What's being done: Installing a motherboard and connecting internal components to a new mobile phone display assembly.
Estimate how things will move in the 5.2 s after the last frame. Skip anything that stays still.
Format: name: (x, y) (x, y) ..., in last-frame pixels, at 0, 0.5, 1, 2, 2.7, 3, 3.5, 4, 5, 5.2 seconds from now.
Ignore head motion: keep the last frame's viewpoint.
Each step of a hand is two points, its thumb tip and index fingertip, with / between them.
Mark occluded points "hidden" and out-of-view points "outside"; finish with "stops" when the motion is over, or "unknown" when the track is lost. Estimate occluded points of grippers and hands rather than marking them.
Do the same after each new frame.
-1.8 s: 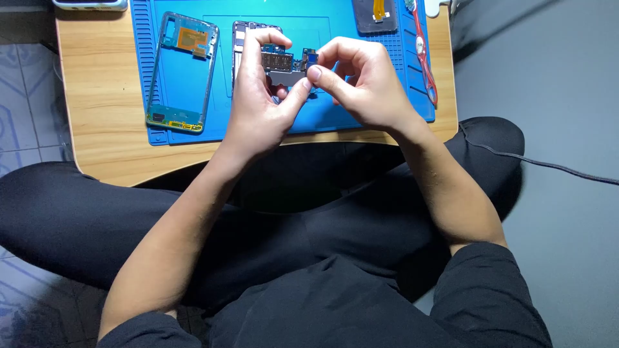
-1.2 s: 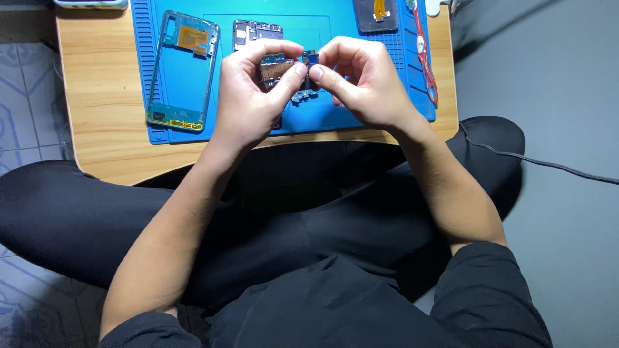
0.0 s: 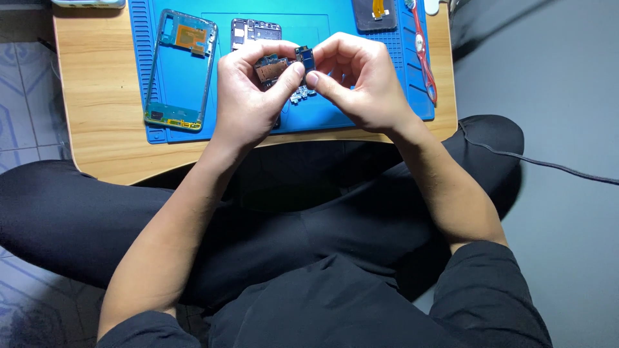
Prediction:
left hand: (299, 71)/(299, 54) (302, 70)/(302, 52) (300, 71)/(300, 56) (300, 69)/(302, 58) (302, 70)/(306, 64) (301, 70)/(306, 62) (305, 73)/(306, 60) (303, 71)/(305, 56) (288, 53)/(287, 38) (296, 58)/(293, 42)
right hand: (308, 83)/(307, 68) (310, 83)/(308, 66) (308, 84)/(307, 67) (314, 61)/(311, 60) (311, 67)/(310, 66) (311, 69)/(310, 66) (313, 66)/(314, 69) (311, 64)/(309, 63) (303, 86)/(303, 79) (306, 82)/(307, 76)

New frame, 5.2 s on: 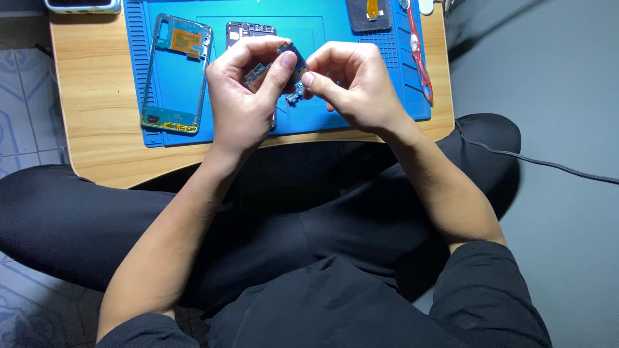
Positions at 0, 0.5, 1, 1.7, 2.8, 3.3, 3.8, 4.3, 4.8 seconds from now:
phone motherboard: (277, 69) (286, 68) (286, 67) (289, 74) (292, 73) (292, 71) (286, 68) (291, 69) (290, 79)
left hand: (292, 59)/(290, 44) (294, 66)/(292, 45) (301, 73)/(292, 47) (297, 71)/(290, 55) (290, 67)/(289, 48) (290, 65)/(291, 45) (281, 57)/(286, 38) (287, 62)/(290, 45) (295, 73)/(293, 70)
right hand: (304, 84)/(305, 77) (307, 75)/(312, 75) (309, 81)/(310, 79) (307, 75)/(311, 79) (309, 75)/(313, 80) (308, 73)/(312, 79) (302, 76)/(306, 79) (306, 77)/(308, 81) (300, 83)/(307, 90)

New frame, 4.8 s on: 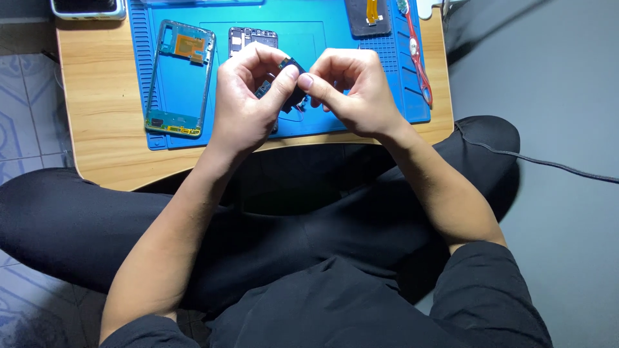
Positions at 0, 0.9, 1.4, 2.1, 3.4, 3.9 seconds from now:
phone motherboard: (290, 81) (290, 70) (292, 74) (301, 51) (304, 68) (325, 49)
left hand: (295, 75)/(293, 72) (296, 75)/(292, 48) (294, 77)/(292, 53) (305, 78)/(288, 27) (292, 72)/(313, 48) (314, 114)/(310, 79)
right hand: (300, 85)/(308, 92) (308, 79)/(312, 79) (311, 82)/(314, 84) (319, 64)/(326, 66) (315, 67)/(313, 53) (349, 48)/(352, 37)

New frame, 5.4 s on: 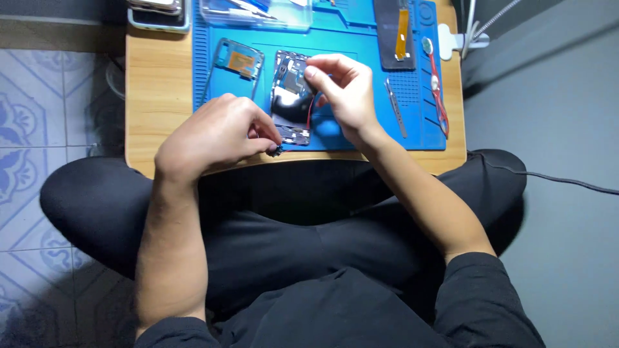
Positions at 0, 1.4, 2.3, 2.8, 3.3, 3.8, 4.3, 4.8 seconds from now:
phone motherboard: (295, 75) (290, 62) (290, 60) (290, 56) (291, 58) (293, 61) (291, 54) (292, 53)
small blue charging sub-board: (276, 150) (296, 138) (296, 138) (296, 138) (296, 138) (290, 145) (310, 137) (310, 133)
left hand: (267, 149)/(274, 139) (282, 75)/(280, 60) (277, 65)/(278, 55) (283, 66)/(281, 55) (284, 71)/(282, 49) (284, 66)/(279, 52) (287, 61)/(275, 37) (286, 72)/(283, 73)
right hand: (307, 73)/(306, 64) (303, 45)/(302, 41) (302, 63)/(306, 49) (303, 57)/(300, 51) (309, 77)/(305, 44) (305, 145)/(286, 124) (317, 133)/(312, 118) (318, 128)/(320, 119)

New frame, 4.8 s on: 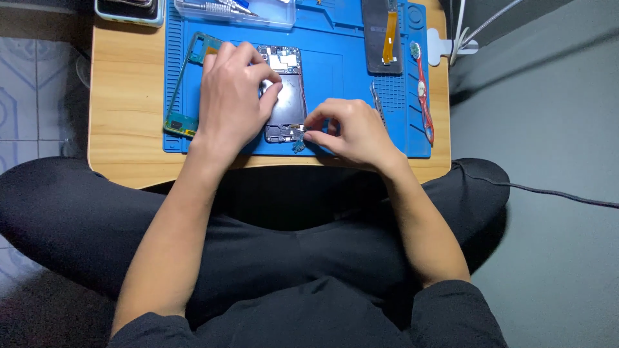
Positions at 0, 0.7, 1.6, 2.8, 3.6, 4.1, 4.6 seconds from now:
small blue charging sub-board: (299, 142) (289, 135) (293, 135) (293, 135) (290, 134) (284, 130) (284, 130)
left hand: (276, 80)/(273, 81) (267, 130)/(270, 126) (281, 136)/(279, 130) (281, 133)/(278, 128) (276, 129)/(281, 124) (281, 76)/(271, 46) (285, 81)/(275, 51)
right hand: (307, 137)/(309, 129) (306, 131)/(304, 126) (309, 135)/(305, 126) (311, 139)/(307, 139) (303, 140)/(303, 134) outside outside

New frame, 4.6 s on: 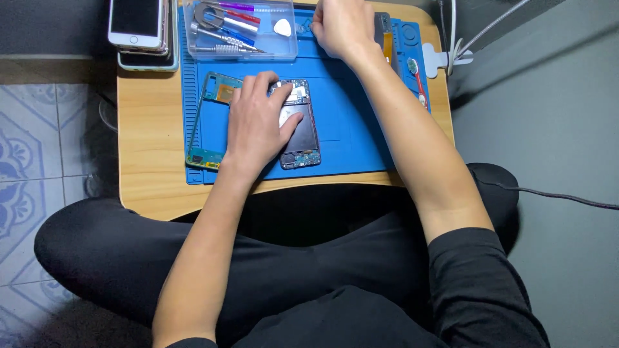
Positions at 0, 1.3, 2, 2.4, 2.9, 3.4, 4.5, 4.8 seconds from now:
right hand: (320, 21)/(323, 23) (296, 74)/(293, 76) (294, 79)/(295, 77) (292, 83)/(297, 80) (296, 79)/(295, 75) (295, 77)/(295, 67) (299, 81)/(298, 77) (295, 81)/(300, 82)

